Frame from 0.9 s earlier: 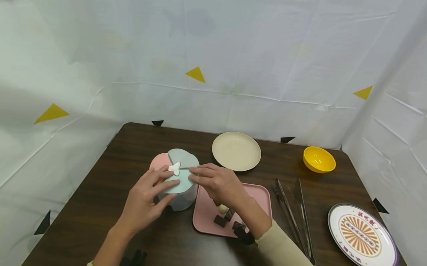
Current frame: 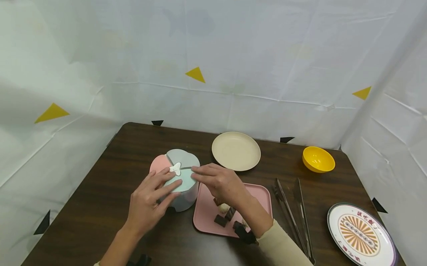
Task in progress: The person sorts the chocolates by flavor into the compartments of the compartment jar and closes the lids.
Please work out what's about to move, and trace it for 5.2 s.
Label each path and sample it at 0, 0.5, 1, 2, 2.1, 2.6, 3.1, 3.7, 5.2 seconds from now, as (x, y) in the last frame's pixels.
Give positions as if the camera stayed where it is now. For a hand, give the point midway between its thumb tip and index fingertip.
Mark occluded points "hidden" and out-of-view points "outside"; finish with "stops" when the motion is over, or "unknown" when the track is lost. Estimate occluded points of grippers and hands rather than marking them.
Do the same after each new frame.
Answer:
left hand: (183, 184) (178, 175) (172, 171) stops
right hand: (200, 175) (200, 168) (199, 169) (197, 167) (197, 167) (198, 169) (206, 174) (250, 187) (294, 213)

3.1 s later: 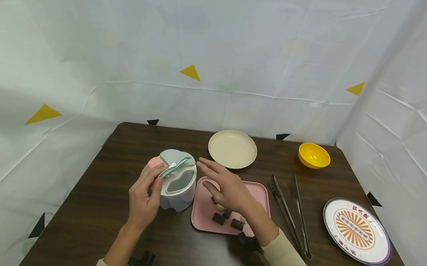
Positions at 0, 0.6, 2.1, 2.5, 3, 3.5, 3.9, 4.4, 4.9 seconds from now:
metal tongs: (291, 216) (291, 216) (291, 213) (292, 212) (290, 207) (272, 207) (268, 208) stops
right hand: (203, 172) (247, 184) (291, 210) (293, 208) (290, 204) (273, 206) (269, 207) stops

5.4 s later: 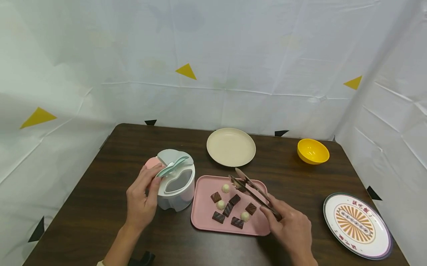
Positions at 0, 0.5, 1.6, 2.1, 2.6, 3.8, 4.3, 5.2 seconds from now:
metal tongs: (260, 198) (231, 194) (202, 192) (203, 192) (201, 190) (265, 204) (278, 216) (278, 217)
square brown chocolate: (241, 185) (211, 180) (181, 181) (182, 180) (181, 183) hidden hidden hidden
right hand: (263, 198) (239, 194) (212, 195) (214, 194) (212, 192) (271, 205) (285, 218) (284, 217)

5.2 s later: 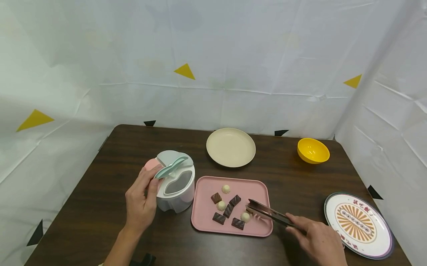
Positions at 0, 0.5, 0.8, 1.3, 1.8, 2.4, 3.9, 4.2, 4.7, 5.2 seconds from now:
metal tongs: (279, 217) (274, 211) (261, 204) (228, 196) (211, 192) (209, 194) (230, 202) (231, 203) (231, 202) (234, 195)
square brown chocolate: (253, 206) (247, 198) (232, 190) (199, 185) (182, 182) hidden hidden hidden hidden hidden
square brown chocolate: (216, 198) (216, 198) (216, 198) (216, 198) (216, 198) (216, 198) (216, 198) (216, 198) (217, 193) (219, 184)
right hand: (284, 218) (282, 213) (270, 206) (242, 199) (226, 195) (223, 196) (236, 201) (238, 202) (237, 202) (242, 197)

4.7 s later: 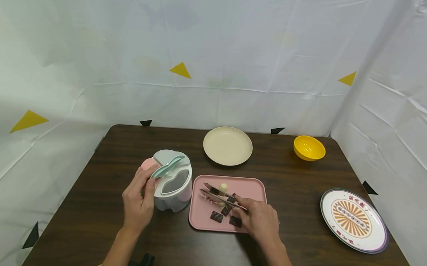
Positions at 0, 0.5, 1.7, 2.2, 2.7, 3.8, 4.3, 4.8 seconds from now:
metal tongs: (229, 200) (231, 193) (203, 189) (200, 189) (200, 188) (246, 188) (283, 193) (295, 200)
square brown chocolate: (214, 191) (216, 183) (183, 177) (178, 180) hidden hidden hidden hidden
right hand: (235, 200) (239, 195) (218, 192) (213, 192) (214, 191) (252, 191) (286, 195) (297, 201)

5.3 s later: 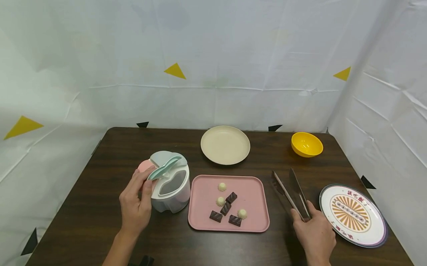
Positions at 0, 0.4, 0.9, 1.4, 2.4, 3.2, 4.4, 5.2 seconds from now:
metal tongs: (296, 202) (295, 204) (293, 206) (292, 207) (292, 212) stops
left hand: (158, 173) (158, 173) (158, 173) (157, 172) (158, 173) (158, 173) (166, 184) (167, 183)
right hand: (299, 202) (298, 203) (295, 205) (293, 207) (291, 190) (195, 168) (185, 169) (185, 176)

